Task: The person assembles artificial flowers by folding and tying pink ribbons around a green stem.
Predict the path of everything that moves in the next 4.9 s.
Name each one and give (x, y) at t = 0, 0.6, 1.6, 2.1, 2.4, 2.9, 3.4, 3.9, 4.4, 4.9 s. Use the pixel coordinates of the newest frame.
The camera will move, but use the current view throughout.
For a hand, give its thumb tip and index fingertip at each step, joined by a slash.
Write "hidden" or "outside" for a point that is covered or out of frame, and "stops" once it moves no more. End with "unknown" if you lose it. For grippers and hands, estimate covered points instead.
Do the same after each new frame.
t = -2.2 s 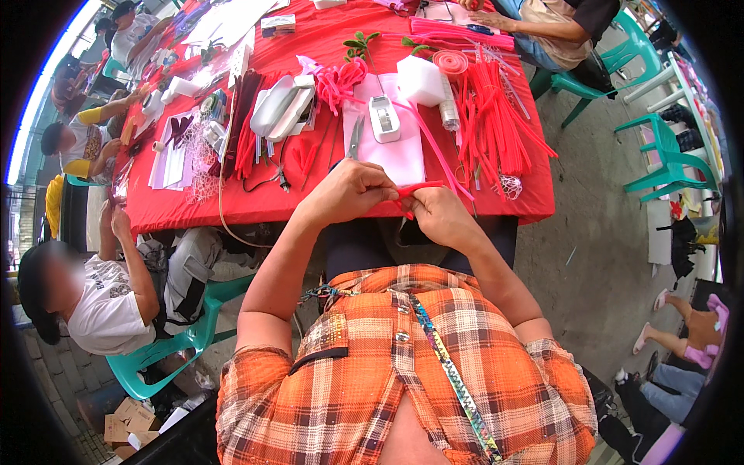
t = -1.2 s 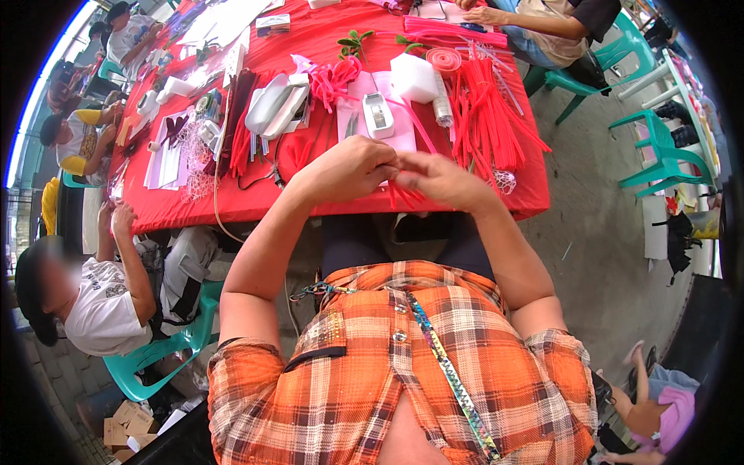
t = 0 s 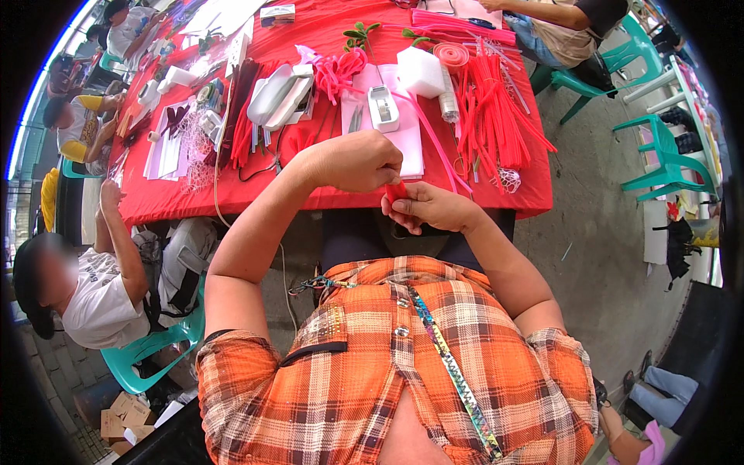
red pipe-cleaner petal: (396, 191) (402, 175) (408, 162) (408, 156) (408, 158) (409, 161) (407, 165) (416, 159) (417, 162) (413, 155)
left hand: (393, 178)/(385, 176) (401, 160)/(396, 162) (400, 165)/(398, 168) (398, 148)/(396, 158) (400, 148)/(399, 159) (400, 145)/(401, 152) (399, 143)/(401, 157) (405, 141)/(402, 153) (414, 146)/(410, 160) (400, 135)/(403, 147)
right hand: (392, 203)/(388, 216) (398, 180)/(396, 194) (408, 172)/(404, 187) (403, 168)/(394, 176) (406, 166)/(396, 178) (406, 170)/(397, 182) (405, 172)/(398, 183) (412, 168)/(405, 159) (414, 171)/(404, 179) (407, 171)/(400, 172)

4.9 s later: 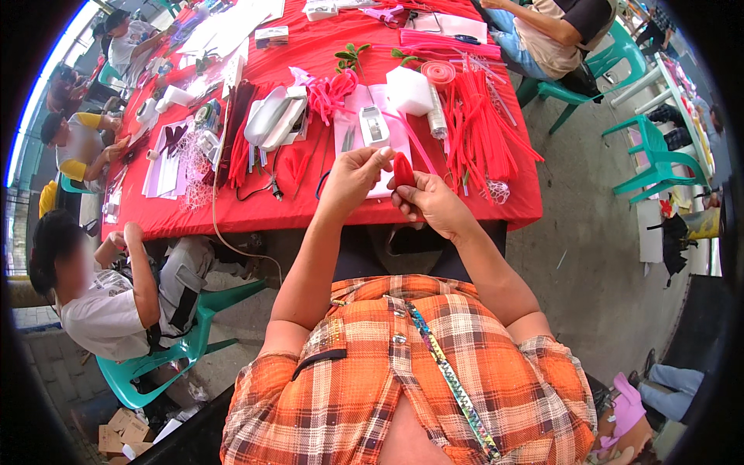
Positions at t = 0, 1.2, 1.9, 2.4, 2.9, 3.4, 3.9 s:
red pipe-cleaner petal: (402, 171) (490, 173) (455, 148) (462, 123) (457, 126) (420, 188) (452, 158)
pink pipe cleaner: (417, 144) (417, 144) (435, 178) (445, 176) (432, 173) (405, 161) (408, 172)
left hand: (389, 153)/(393, 164) (396, 168)/(396, 169) (418, 189)/(425, 184) (429, 228)/(440, 206) (419, 199)/(425, 192) (391, 164)/(406, 160) (392, 164)/(404, 164)
right hand: (398, 187)/(391, 188) (482, 181)/(478, 181) (447, 157)/(442, 156) (450, 122)/(451, 121) (445, 130)/(444, 128) (412, 181)/(408, 182) (434, 163)/(426, 162)

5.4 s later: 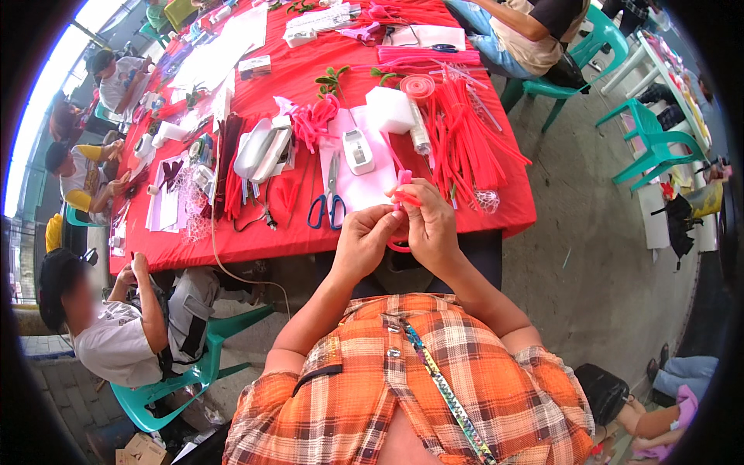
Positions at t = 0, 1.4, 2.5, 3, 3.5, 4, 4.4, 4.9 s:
red pipe-cleaner petal: (407, 199) (443, 150) (432, 143) (397, 182) (406, 173) (421, 155) (429, 154) (430, 162)
pink pipe cleaner: (396, 221) (412, 211) (408, 209) (405, 237) (371, 246) (397, 218) (402, 210) (373, 219)
left hand: (396, 211)/(407, 213) (403, 223)/(414, 222) (399, 229)/(404, 223) (369, 183)/(383, 180) (333, 182)/(340, 177) (377, 202)/(366, 182) (396, 221)/(393, 213) (371, 202)/(373, 202)
right hand: (405, 200)/(399, 191) (429, 152)/(420, 155) (418, 150)/(409, 155) (390, 187)/(382, 190) (397, 181)/(387, 184) (413, 163)/(403, 166) (420, 162)/(410, 163) (419, 169)/(409, 170)

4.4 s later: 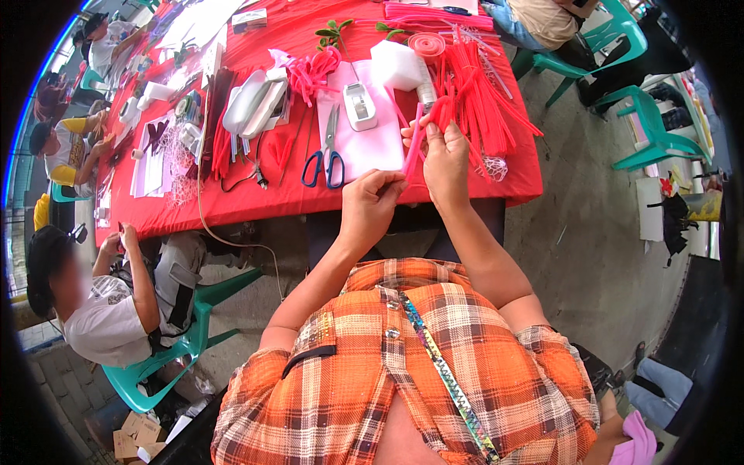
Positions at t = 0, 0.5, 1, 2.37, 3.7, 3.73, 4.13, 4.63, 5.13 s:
red pipe-cleaner petal: (442, 113) (442, 122) (418, 129) (392, 155) (387, 176) (388, 176) (391, 173) (389, 177) (395, 183)
pink pipe cleaner: (408, 170) (376, 178) (378, 161) (379, 176) (364, 130) (364, 130) (374, 127) (366, 128) (369, 122)
left hand: (401, 182)/(397, 173) (374, 160)/(376, 160) (381, 162)/(380, 163) (367, 142)/(379, 138) (345, 89)/(359, 86) (341, 85)/(355, 83) (354, 124)/(372, 131) (379, 148)/(384, 155) (384, 149)/(388, 155)
right hand: (431, 121)/(420, 120) (430, 128)/(419, 128) (410, 139)/(399, 141) (408, 169)/(391, 157) (388, 188)/(380, 193) (388, 188)/(380, 193) (389, 185)/(382, 192) (397, 176)/(379, 182) (407, 157)/(386, 170)

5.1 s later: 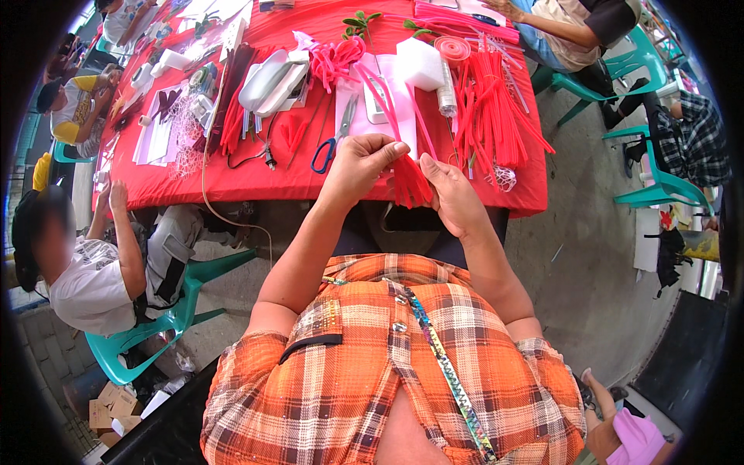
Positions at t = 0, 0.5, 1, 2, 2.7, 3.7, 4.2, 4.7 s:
red pipe-cleaner petal: (408, 180) (402, 168) (404, 166) (404, 174) (404, 166) (409, 201) (405, 210) (432, 222)
pink pipe cleaner: (389, 116) (372, 111) (372, 119) (403, 118) (372, 113) (361, 134) (362, 144) (367, 169)
left hand: (401, 145)/(404, 152) (399, 148)/(403, 155) (401, 152)/(405, 155) (394, 175)/(399, 165) (402, 149)/(405, 155) (392, 167)/(400, 161) (386, 158)/(396, 165) (384, 198)/(398, 181)
right hand: (424, 156)/(400, 167) (400, 166)/(389, 165) (407, 167)/(403, 162) (405, 173)/(404, 174) (400, 170)/(398, 172) (399, 171)/(390, 183) (399, 174)/(388, 187) (413, 189)/(407, 208)

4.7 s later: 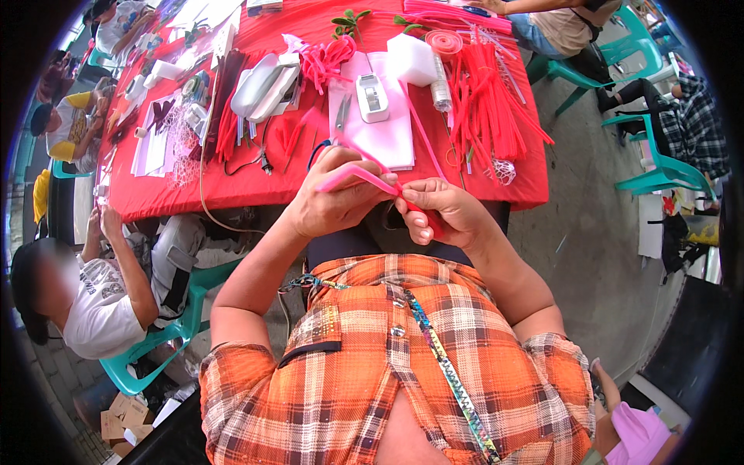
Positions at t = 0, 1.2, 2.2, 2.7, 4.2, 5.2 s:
red pipe-cleaner petal: (431, 221) (407, 194) (426, 205) (435, 210) hidden (403, 186)
pink pipe cleaner: (363, 170) (368, 167) (376, 187) (400, 183) (394, 177) (399, 158)
left hand: (381, 199)/(395, 181) (390, 197)/(388, 184) (381, 181)/(381, 186) (347, 155)/(348, 164) (394, 181)/(387, 184) (395, 174)/(396, 167)
right hand: (411, 188)/(405, 207) (399, 192)/(399, 205) (403, 193)/(398, 185) (410, 182)/(407, 199) (406, 191)/(401, 186) (407, 157)/(392, 157)

